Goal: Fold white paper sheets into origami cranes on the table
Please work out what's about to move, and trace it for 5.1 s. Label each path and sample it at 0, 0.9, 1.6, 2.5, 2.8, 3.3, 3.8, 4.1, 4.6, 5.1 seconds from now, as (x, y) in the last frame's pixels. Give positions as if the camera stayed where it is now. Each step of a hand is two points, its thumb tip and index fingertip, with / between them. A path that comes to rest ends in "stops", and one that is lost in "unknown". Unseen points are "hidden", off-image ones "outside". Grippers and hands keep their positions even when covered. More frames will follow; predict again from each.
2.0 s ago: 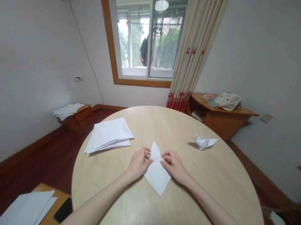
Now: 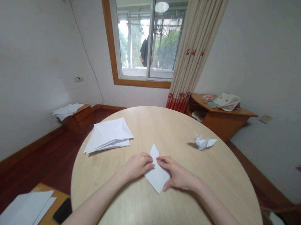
partly folded white origami paper: (157, 170) (157, 170) (157, 170) (157, 168) (156, 168) (155, 166) stops
left hand: (153, 165)/(155, 164) (157, 187)/(155, 162) (149, 160)/(154, 150) (148, 159)/(154, 157) (149, 161)/(154, 160) (150, 163)/(154, 162) (152, 165)/(155, 164) (152, 163)/(154, 164) stops
right hand: (161, 192)/(154, 162) (159, 182)/(155, 162) (162, 160)/(156, 158) (166, 160)/(159, 156) (164, 160)/(157, 157) (161, 162)/(156, 161) (160, 164)/(155, 167) (161, 163)/(157, 169) (162, 162)/(160, 167) (161, 163)/(160, 168)

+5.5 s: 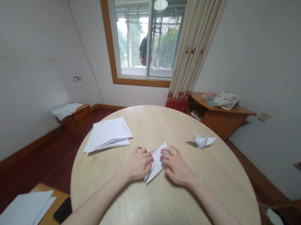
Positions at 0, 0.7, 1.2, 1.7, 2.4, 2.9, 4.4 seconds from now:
partly folded white origami paper: (156, 162) (158, 163) (158, 162) (157, 159) (157, 156) stops
left hand: (152, 163)/(154, 163) (160, 176)/(159, 164) (157, 172)/(159, 163) (153, 164)/(153, 159) (151, 161)/(153, 159) (152, 161)/(157, 159) (144, 167)/(149, 159)
right hand: (167, 166)/(162, 170) (164, 167)/(164, 171) (164, 169)/(163, 171) (165, 167)/(158, 164) (166, 164)/(158, 161) (163, 162)/(158, 164) (168, 162)/(166, 164)

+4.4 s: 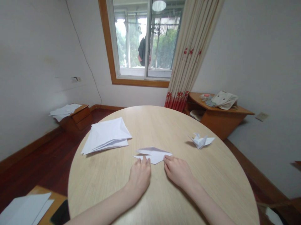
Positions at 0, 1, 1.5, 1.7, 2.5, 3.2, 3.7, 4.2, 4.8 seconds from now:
left hand: (143, 168)/(148, 160) (147, 167)/(147, 167) (149, 159)/(154, 156) (150, 160)/(157, 152) (153, 162)/(155, 154) (154, 165)/(156, 156) (154, 166)/(155, 156) (154, 168)/(154, 165) (155, 165)/(153, 166)
right hand: (167, 163)/(165, 164) (167, 159)/(158, 154) (167, 162)/(157, 147) (165, 161)/(155, 150) (160, 161)/(154, 152) (159, 163)/(155, 153) (158, 165)/(155, 153) (157, 167)/(153, 154) (157, 163)/(154, 161)

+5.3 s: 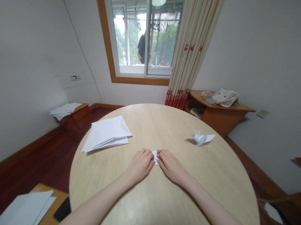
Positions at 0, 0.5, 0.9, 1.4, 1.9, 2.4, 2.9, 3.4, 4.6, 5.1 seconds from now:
left hand: (154, 161)/(153, 161) (155, 161)/(153, 160) (152, 164)/(153, 160) (152, 163)/(156, 160) (150, 161)/(157, 159) (154, 163)/(156, 158) (155, 162)/(154, 155) (152, 163)/(152, 154) (151, 159)/(155, 159) (150, 160)/(156, 161)
right hand: (159, 159)/(156, 159) (158, 160)/(157, 158) (161, 160)/(158, 158) (161, 162)/(155, 157) (159, 161)/(153, 155) (161, 159)/(154, 155) (162, 163)/(155, 162) (162, 166)/(155, 165) (162, 163)/(153, 156) (159, 166)/(152, 160)

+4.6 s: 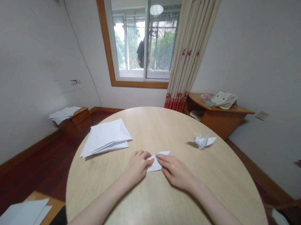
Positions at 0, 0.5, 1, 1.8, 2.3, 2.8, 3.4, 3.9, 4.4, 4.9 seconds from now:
left hand: (152, 163)/(156, 163) (151, 164)/(157, 166) (151, 170)/(156, 166) (155, 163)/(155, 166) (155, 164)/(155, 163) (153, 166)/(155, 163) (153, 168)/(157, 164) (153, 167)/(157, 165) (154, 166)/(157, 166) (153, 164)/(157, 166)
right hand: (164, 168)/(154, 160) (161, 171)/(153, 165) (161, 167)/(154, 168) (160, 161)/(161, 164) (158, 161)/(161, 163) (161, 163)/(164, 162) (162, 164)/(161, 161) (161, 164)/(157, 162) (160, 167)/(157, 166) (160, 164)/(157, 167)

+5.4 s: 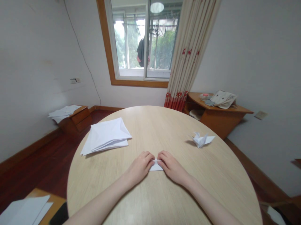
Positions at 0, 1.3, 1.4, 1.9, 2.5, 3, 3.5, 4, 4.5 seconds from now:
partly folded white origami paper: (156, 164) (156, 166) (156, 166) (158, 167) (160, 192) (156, 199) (158, 200) (158, 203) (157, 204)
left hand: (154, 161)/(155, 163) (152, 165)/(151, 163) (151, 166)/(151, 164) (150, 168)/(154, 169) (154, 196)/(164, 194) (155, 204)/(160, 206) (153, 204)/(160, 207) (152, 204)/(157, 205) (151, 206)/(158, 202)
right hand: (159, 160)/(157, 163) (160, 161)/(158, 162) (159, 162)/(158, 164) (163, 166)/(163, 171) (171, 197)/(160, 195) (165, 207)/(157, 208) (163, 205)/(160, 212) (165, 203)/(159, 208) (168, 205)/(156, 205)

